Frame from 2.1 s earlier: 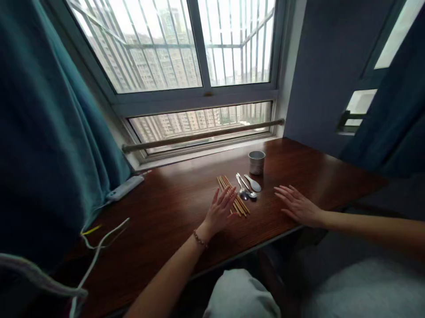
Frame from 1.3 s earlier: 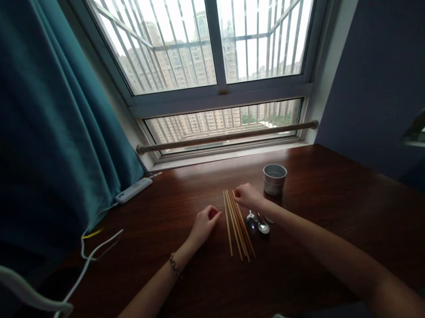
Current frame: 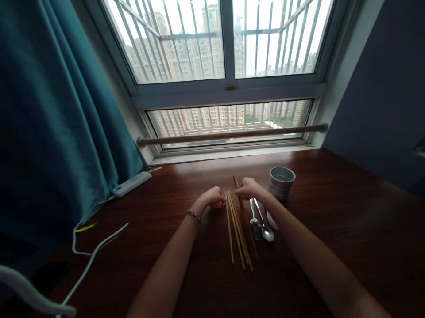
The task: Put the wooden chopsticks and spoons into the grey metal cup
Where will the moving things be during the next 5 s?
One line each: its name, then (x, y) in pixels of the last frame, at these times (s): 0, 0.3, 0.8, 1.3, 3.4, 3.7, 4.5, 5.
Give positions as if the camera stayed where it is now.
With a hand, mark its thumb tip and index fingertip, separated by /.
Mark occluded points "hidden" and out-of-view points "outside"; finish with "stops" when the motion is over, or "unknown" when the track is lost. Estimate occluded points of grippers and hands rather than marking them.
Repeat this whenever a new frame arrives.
dark wooden chopstick pair: (245, 215) (306, 133) (291, 154) (277, 160) stops
light wooden chopstick pair: (232, 228) (232, 228) (232, 228) (233, 230) (270, 163) (275, 163) stops
light wooden chopstick pair: (239, 229) (239, 229) (239, 229) (239, 229) (250, 219) (260, 192) (282, 158) (280, 166)
left hand: (226, 200)/(223, 203) (231, 202)/(225, 204) (230, 203)/(226, 204) (232, 200)/(227, 201) (264, 161)/(260, 155) (236, 147)/(231, 139) (250, 195)/(248, 195) (251, 201)/(250, 197)
right hand: (237, 194)/(241, 195) (302, 135)/(308, 132) (291, 146)/(293, 144) (275, 158)/(275, 157) (231, 199)/(233, 198) (246, 181)/(248, 182) (271, 162)/(271, 161) (272, 168)/(273, 163)

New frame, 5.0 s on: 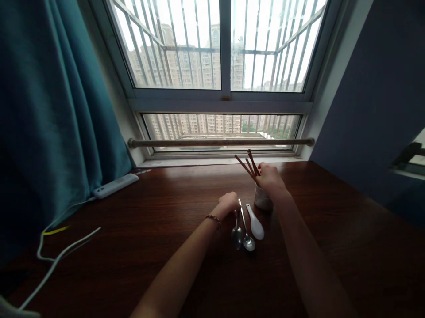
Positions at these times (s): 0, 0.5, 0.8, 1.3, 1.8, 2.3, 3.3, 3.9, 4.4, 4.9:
wide metal spoon: (236, 229) (225, 212) (234, 166) (256, 182) (255, 181) hidden hidden hidden hidden hidden
slim metal spoon: (245, 228) (245, 228) (245, 228) (245, 228) (245, 228) (245, 228) (245, 228) (245, 228) (245, 228) (234, 228)
white ceramic spoon: (255, 223) (255, 223) (255, 223) (253, 221) (252, 218) (296, 163) (269, 187) hidden hidden hidden
left hand: (237, 209)/(236, 206) (225, 186)/(224, 191) (223, 155)/(222, 159) (255, 179)/(254, 181) (250, 171)/(247, 175) (247, 176)/(242, 167) (264, 188)/(258, 173) (268, 200)/(260, 179) (250, 198)/(243, 193) unknown
right hand: (257, 177)/(259, 172) (248, 202)/(245, 200) (245, 205)/(244, 203) unknown

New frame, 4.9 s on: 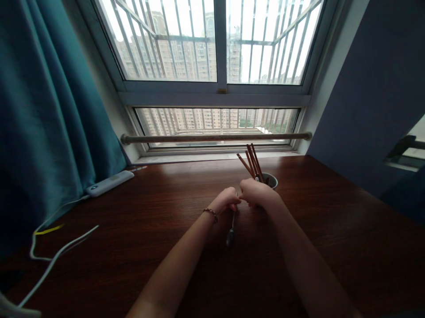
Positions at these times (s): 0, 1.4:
slim metal spoon: (232, 223) (261, 180)
right hand: (241, 200)/(245, 201) (262, 176)/(262, 174)

